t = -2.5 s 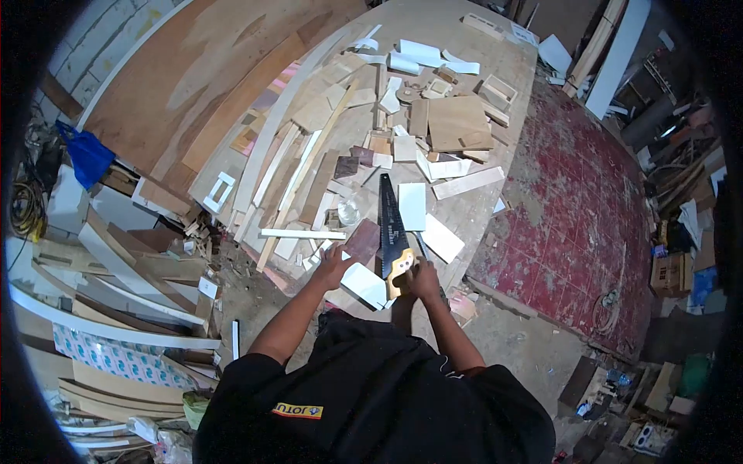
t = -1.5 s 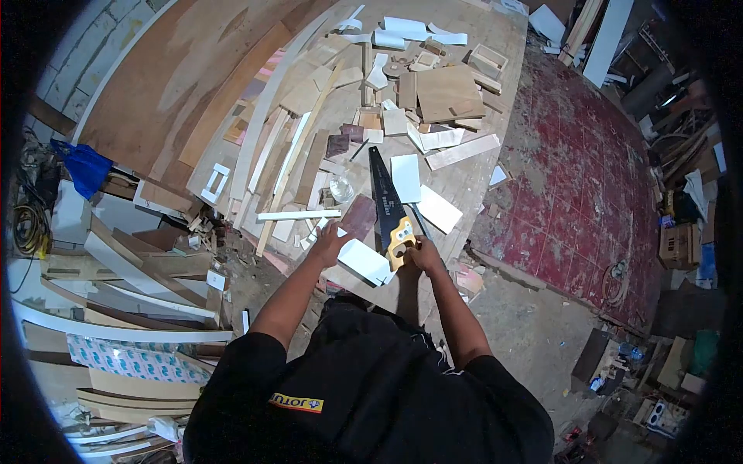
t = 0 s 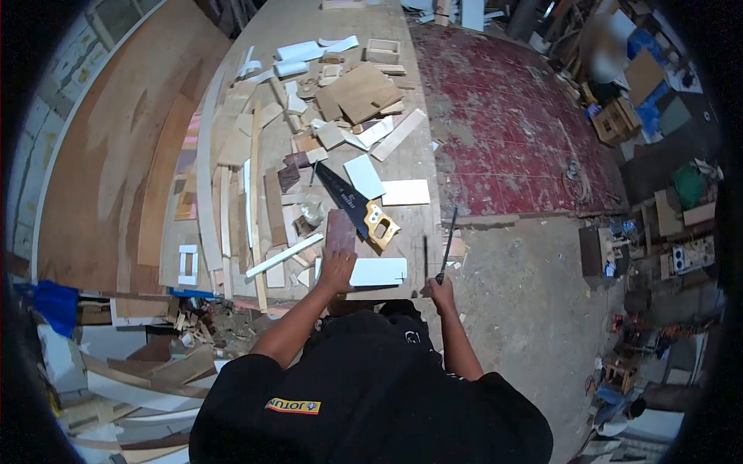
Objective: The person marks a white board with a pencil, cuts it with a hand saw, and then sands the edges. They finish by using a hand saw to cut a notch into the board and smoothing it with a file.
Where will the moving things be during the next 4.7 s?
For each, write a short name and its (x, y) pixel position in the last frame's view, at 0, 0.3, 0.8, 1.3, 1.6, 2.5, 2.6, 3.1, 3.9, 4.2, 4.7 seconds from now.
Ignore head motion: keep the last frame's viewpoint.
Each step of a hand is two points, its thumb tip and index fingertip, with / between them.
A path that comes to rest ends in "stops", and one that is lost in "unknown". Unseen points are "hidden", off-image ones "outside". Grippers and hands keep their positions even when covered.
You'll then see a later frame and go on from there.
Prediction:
white notched board: (365, 271) (406, 283) (428, 236) (440, 257) stops
thin saw blade with black grip: (448, 246) (475, 255) (500, 279) (493, 249) (478, 233) (479, 230) (474, 231) (463, 239) (447, 247) (450, 253) (451, 260)
left hand: (350, 286)/(352, 255) (394, 298)/(400, 271) (417, 254)/(418, 226) (431, 272)/(432, 242) (443, 269)/(437, 240) (447, 241)/(440, 219) stops
right hand: (429, 278)/(433, 280) (448, 278)/(453, 285) (468, 305)/(472, 311) (480, 276)/(485, 279) (468, 257)/(472, 260) (467, 256)/(471, 258) (469, 257)/(473, 261) (461, 271)/(462, 267) (446, 275)/(449, 271) (450, 280)/(452, 281) (451, 289)/(453, 289)

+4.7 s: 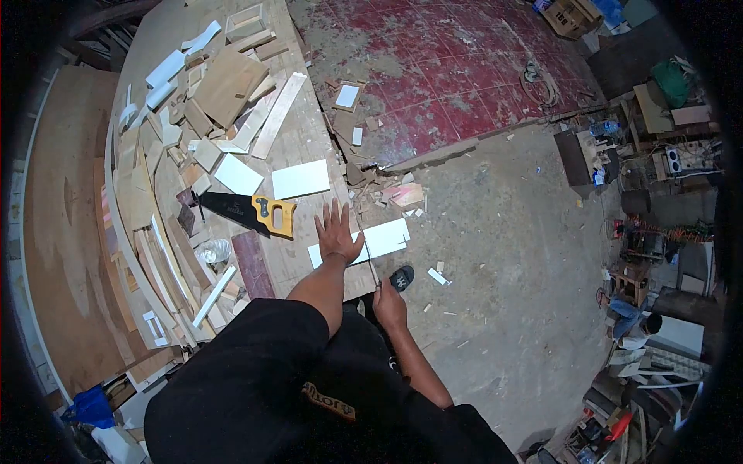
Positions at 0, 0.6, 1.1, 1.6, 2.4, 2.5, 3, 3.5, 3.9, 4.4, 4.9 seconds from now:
thin saw blade with black grip: (369, 255) (371, 258) (368, 256) (368, 255) (364, 238) (365, 238) (364, 238) (365, 239) (365, 231) (364, 237) (361, 230)
right hand: (379, 288)/(383, 286) (380, 289)/(384, 289) (377, 286)/(382, 291) (377, 282)/(382, 286) (372, 266)/(376, 269) (371, 263)/(375, 266) (371, 261)/(375, 265) (371, 265)/(376, 266) (370, 260)/(371, 263) (371, 264)/(374, 269) (366, 252)/(371, 256)

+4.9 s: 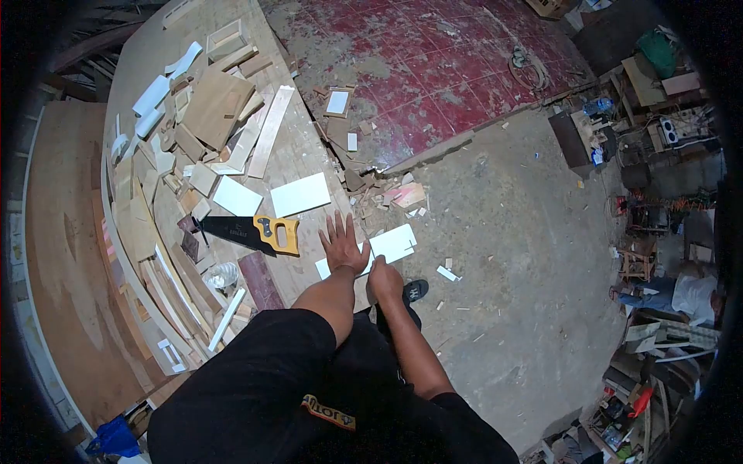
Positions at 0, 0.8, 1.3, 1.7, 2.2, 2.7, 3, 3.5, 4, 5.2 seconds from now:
thin saw blade with black grip: (367, 240) (377, 266) (368, 241) (371, 251) (371, 251) (373, 256) (371, 249) (369, 243) (367, 241) (371, 247)
right hand: (374, 261)/(379, 265) (392, 297)/(396, 300) (378, 267)/(380, 269) (378, 274)/(381, 273) (377, 275)/(382, 277) (381, 281)/(384, 282) (374, 269)/(379, 273) (371, 261)/(375, 262) (370, 261)/(376, 262) (374, 269)/(378, 271)

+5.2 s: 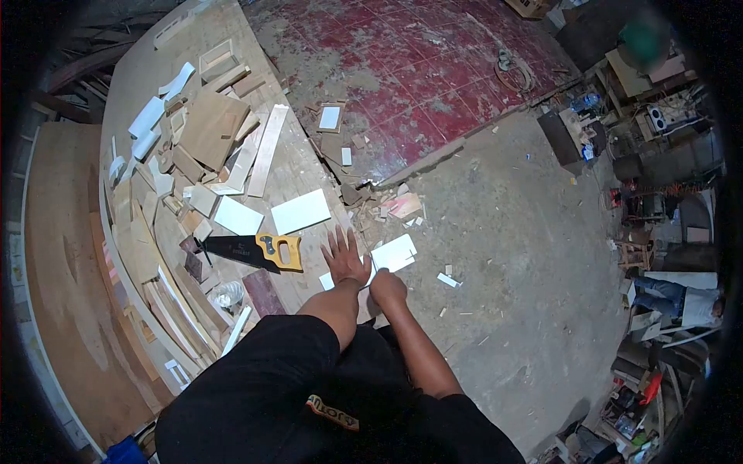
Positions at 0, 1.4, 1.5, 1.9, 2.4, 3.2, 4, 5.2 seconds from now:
right hand: (377, 280)/(381, 281) (384, 288)/(387, 291) (378, 277)/(380, 280) (387, 294)/(389, 294) (387, 294)/(390, 295) (369, 264)/(375, 271) (377, 284)/(380, 287) (390, 291)/(392, 292)

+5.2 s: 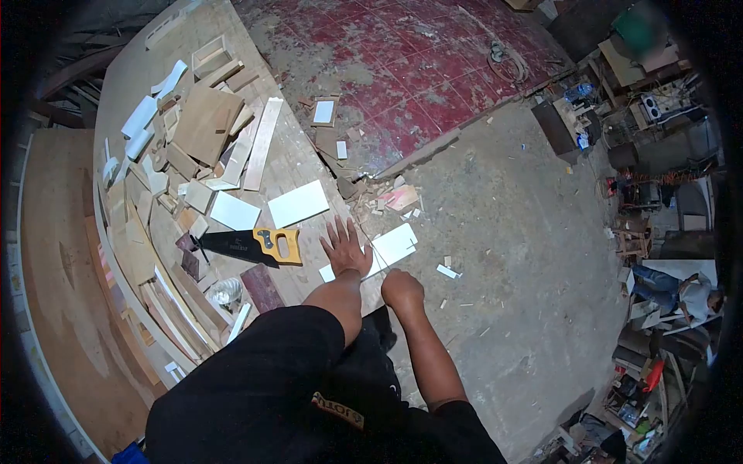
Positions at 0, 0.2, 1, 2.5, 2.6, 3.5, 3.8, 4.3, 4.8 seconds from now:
thin saw blade with black grip: (380, 256) (379, 261) (370, 244) (377, 253) stops
right hand: (393, 280)/(395, 281) (389, 284)/(391, 285) (378, 265)/(380, 264) (383, 275)/(385, 275) (383, 280)/(385, 280) (382, 272)/(385, 276) (377, 265)/(380, 269) (384, 274)/(385, 278) (387, 275)/(388, 276)

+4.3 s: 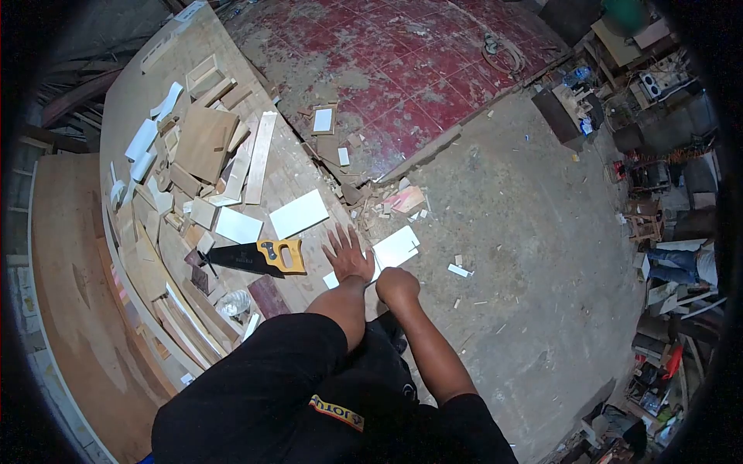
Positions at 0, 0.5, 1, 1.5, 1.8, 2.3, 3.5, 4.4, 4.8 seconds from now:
right hand: (384, 279)/(386, 282) (388, 279)/(390, 280) (381, 273)/(385, 275) (385, 278)/(387, 278) (392, 286)/(394, 287) (384, 282)/(389, 284) (381, 269)/(383, 271) (371, 262)/(377, 266) (371, 260)/(378, 268)

